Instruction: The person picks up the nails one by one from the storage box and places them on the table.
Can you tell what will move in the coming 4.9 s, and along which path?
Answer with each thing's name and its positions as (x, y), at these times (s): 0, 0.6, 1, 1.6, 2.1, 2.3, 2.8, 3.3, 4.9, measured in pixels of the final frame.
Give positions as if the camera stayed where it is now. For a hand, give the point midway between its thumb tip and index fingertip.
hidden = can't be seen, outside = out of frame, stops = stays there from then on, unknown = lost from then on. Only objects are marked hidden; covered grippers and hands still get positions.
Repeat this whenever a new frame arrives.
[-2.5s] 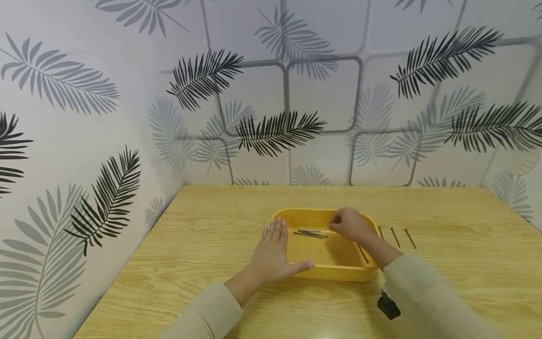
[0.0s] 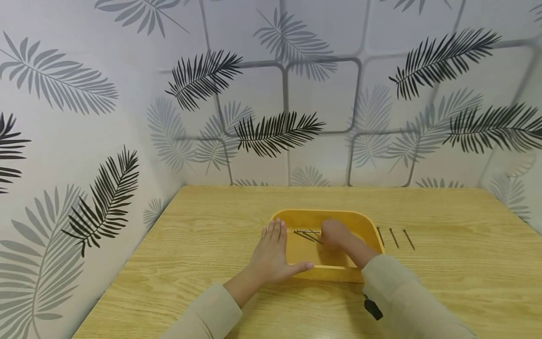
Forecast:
right hand: (323, 234) (327, 229) (329, 232) (331, 232) (332, 228) (333, 225) (345, 213) (354, 207) (394, 215)

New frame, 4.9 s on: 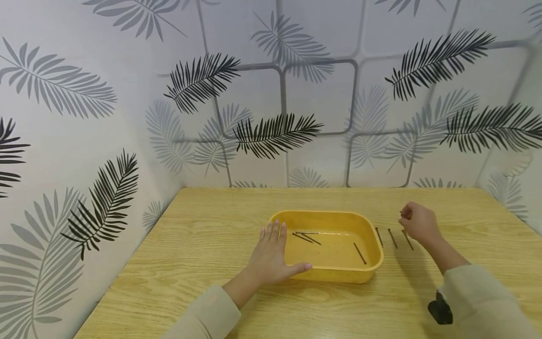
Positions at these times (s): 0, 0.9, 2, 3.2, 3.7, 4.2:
right hand: (392, 215) (403, 223) (405, 231) (406, 231) (405, 222) (394, 214)

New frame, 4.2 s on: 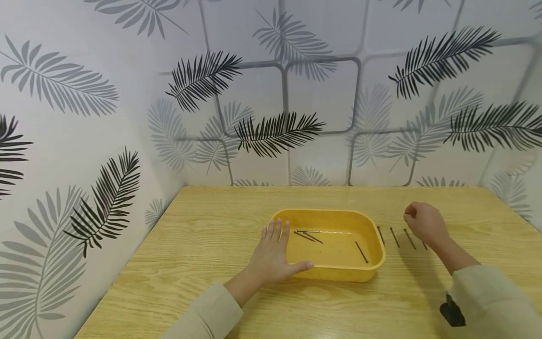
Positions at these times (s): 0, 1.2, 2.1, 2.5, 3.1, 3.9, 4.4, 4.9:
right hand: (396, 213) (367, 205) (337, 216) (325, 227) (320, 234) stops

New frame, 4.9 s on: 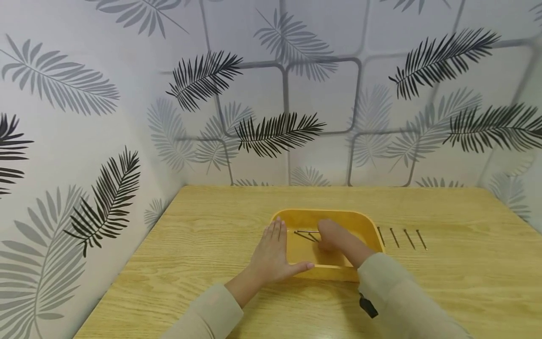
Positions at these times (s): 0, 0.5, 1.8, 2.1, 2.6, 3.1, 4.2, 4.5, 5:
dark metal nail: (314, 237) (321, 236) (332, 221) (337, 214) (346, 207) (357, 203) (382, 207) (386, 207) (392, 208)
right hand: (321, 235) (329, 235) (336, 225) (339, 219) (346, 213) (355, 209) (376, 211) (379, 212) (386, 213)

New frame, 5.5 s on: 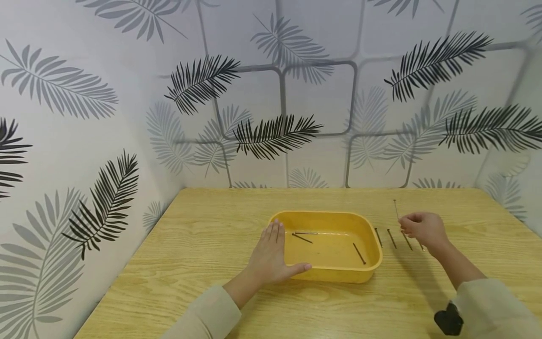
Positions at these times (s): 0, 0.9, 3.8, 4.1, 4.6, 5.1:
dark metal nail: (397, 212) (418, 221) (433, 240) stops
right hand: (390, 216) (410, 224) (432, 243) (431, 237) (418, 227) (406, 219)

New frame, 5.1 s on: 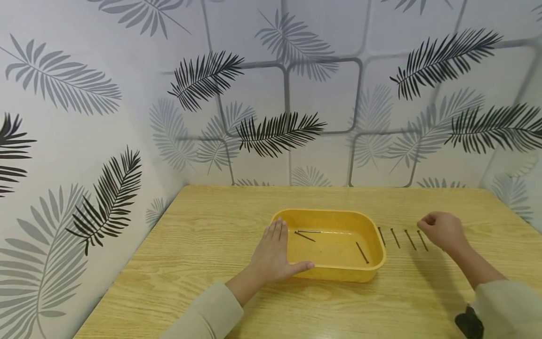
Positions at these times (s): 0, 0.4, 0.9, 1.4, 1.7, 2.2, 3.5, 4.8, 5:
right hand: (410, 219) (399, 216) (391, 214) (375, 209) (364, 209) (350, 209) (321, 221) (313, 237) (312, 236)

